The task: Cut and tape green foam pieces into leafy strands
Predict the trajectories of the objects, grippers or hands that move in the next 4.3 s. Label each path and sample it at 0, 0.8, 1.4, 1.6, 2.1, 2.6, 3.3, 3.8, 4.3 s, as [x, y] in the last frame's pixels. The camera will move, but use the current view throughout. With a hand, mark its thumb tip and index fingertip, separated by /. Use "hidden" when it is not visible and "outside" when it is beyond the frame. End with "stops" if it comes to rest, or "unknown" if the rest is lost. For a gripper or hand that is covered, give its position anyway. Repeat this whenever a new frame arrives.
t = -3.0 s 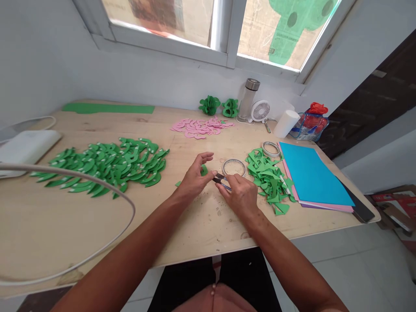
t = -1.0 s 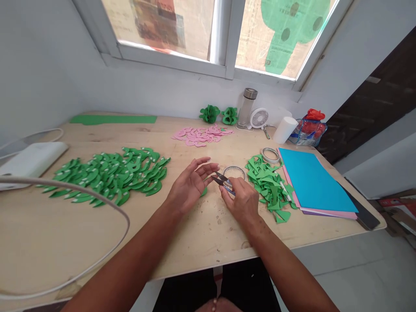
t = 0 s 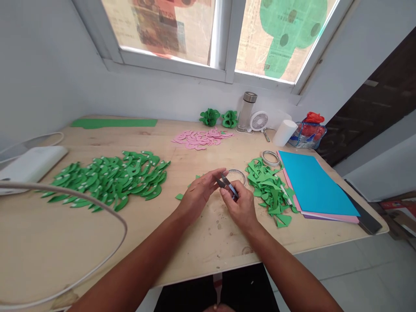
blue-handled thread snips: [229, 188] [217, 206] [216, 205] [216, 204] [217, 207] [217, 208] [215, 204] [215, 204] [211, 208]
left hand: [211, 174]/[224, 170] [215, 177]/[228, 172] [217, 178]/[230, 175] [218, 179]/[230, 175] [220, 180]/[231, 177] [221, 180]/[231, 177] [217, 178]/[228, 175] [214, 176]/[225, 172] [212, 176]/[224, 172]
right hand: [223, 191]/[226, 195] [215, 190]/[214, 199] [217, 192]/[214, 190] [217, 191]/[214, 191] [220, 191]/[216, 196] [222, 190]/[218, 194] [224, 190]/[219, 190] [222, 194]/[221, 182] [218, 201]/[216, 195]

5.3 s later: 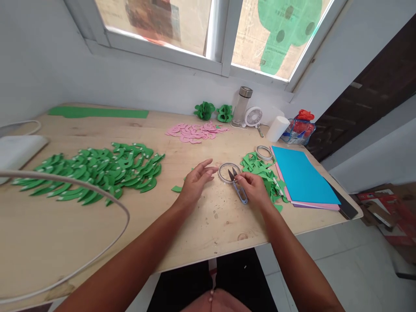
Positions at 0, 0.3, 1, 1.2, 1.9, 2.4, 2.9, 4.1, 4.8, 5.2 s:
small piece of white tape: hidden hidden hidden hidden hidden hidden hidden [222, 178] [215, 172] [213, 174]
left hand: [214, 171]/[212, 160] [213, 170]/[214, 160] [229, 191]/[231, 169] [230, 194]/[232, 170] [211, 172]/[211, 157] [208, 171]/[205, 155] [206, 170]/[202, 153] [209, 171]/[204, 154] [208, 168]/[200, 150] [213, 173]/[205, 153]
right hand: [238, 177]/[235, 181] [239, 175]/[235, 176] [236, 167]/[233, 164] [237, 166]/[233, 164] [230, 177]/[223, 170] [227, 181]/[219, 180] [227, 182]/[221, 179] [224, 176]/[224, 166] [217, 171]/[220, 162] [215, 173]/[218, 163]

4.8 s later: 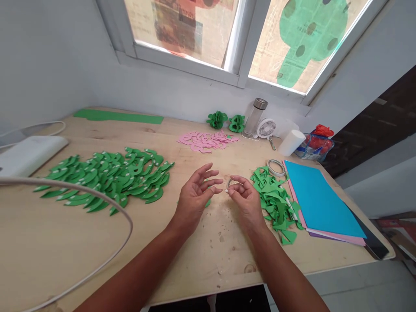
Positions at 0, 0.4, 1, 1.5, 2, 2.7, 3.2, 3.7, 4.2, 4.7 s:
small piece of white tape: [226, 190] [224, 192] [222, 194] [221, 194] [220, 194] [220, 193] [220, 191] [211, 188] stops
left hand: [219, 187]/[212, 165] [224, 192]/[216, 169] [220, 193]/[221, 171] [219, 193]/[220, 171] [218, 193]/[220, 172] [217, 194]/[224, 175] [213, 190]/[215, 172] [211, 189]/[211, 172] stops
right hand: [229, 190]/[231, 178] [226, 192]/[229, 180] [223, 194]/[226, 182] [222, 195]/[225, 182] [222, 195]/[224, 183] [222, 194]/[223, 184] [224, 195]/[219, 185] [218, 199]/[211, 190] stops

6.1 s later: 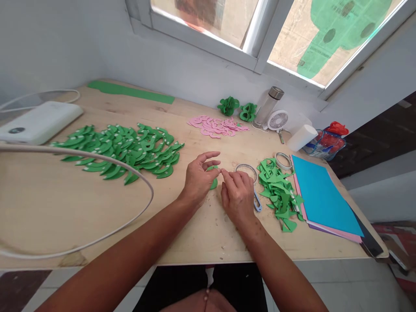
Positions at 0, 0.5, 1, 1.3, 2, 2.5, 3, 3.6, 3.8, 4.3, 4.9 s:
small piece of white tape: [220, 170] [219, 169] [219, 168] [220, 168] [219, 168] [218, 167] [218, 167] [218, 164] [218, 163] [222, 170] [229, 176]
left hand: [223, 171]/[220, 155] [221, 170]/[217, 153] [221, 169]/[217, 153] [221, 169]/[217, 152] [221, 169]/[217, 153] [220, 168]/[216, 153] [220, 168]/[215, 155] [218, 166]/[212, 154] [219, 166]/[213, 154] [223, 169]/[218, 155] [228, 175]/[230, 160]
right hand: [224, 184]/[220, 170] [224, 185]/[219, 170] [225, 184]/[219, 168] [225, 184]/[220, 168] [224, 185]/[219, 168] [223, 184]/[219, 165] [222, 186]/[217, 166] [219, 189]/[219, 165] [219, 188]/[219, 165] [229, 179]/[224, 172] [230, 176]/[226, 179]

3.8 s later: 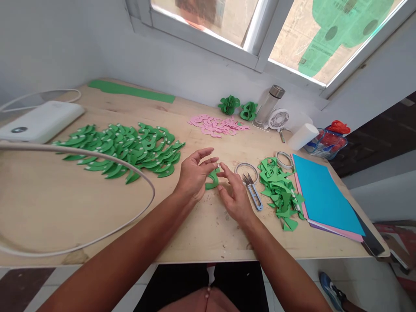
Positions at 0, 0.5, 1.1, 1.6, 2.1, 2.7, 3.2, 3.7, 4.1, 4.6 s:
small piece of white tape: [219, 162] [223, 168] [230, 175] stops
left hand: [220, 165]/[214, 153] [224, 168]/[218, 154] [229, 173]/[231, 159] [229, 175]/[234, 162] [230, 173]/[230, 159] [230, 175]/[234, 162] [230, 174]/[237, 163] [231, 175]/[236, 164] [233, 174]/[232, 160] [232, 171]/[228, 160]
right hand: [220, 187]/[220, 164] [230, 178]/[224, 170] [231, 174]/[227, 178] [231, 176]/[229, 180] [233, 176]/[229, 177] [232, 176]/[230, 179] stops

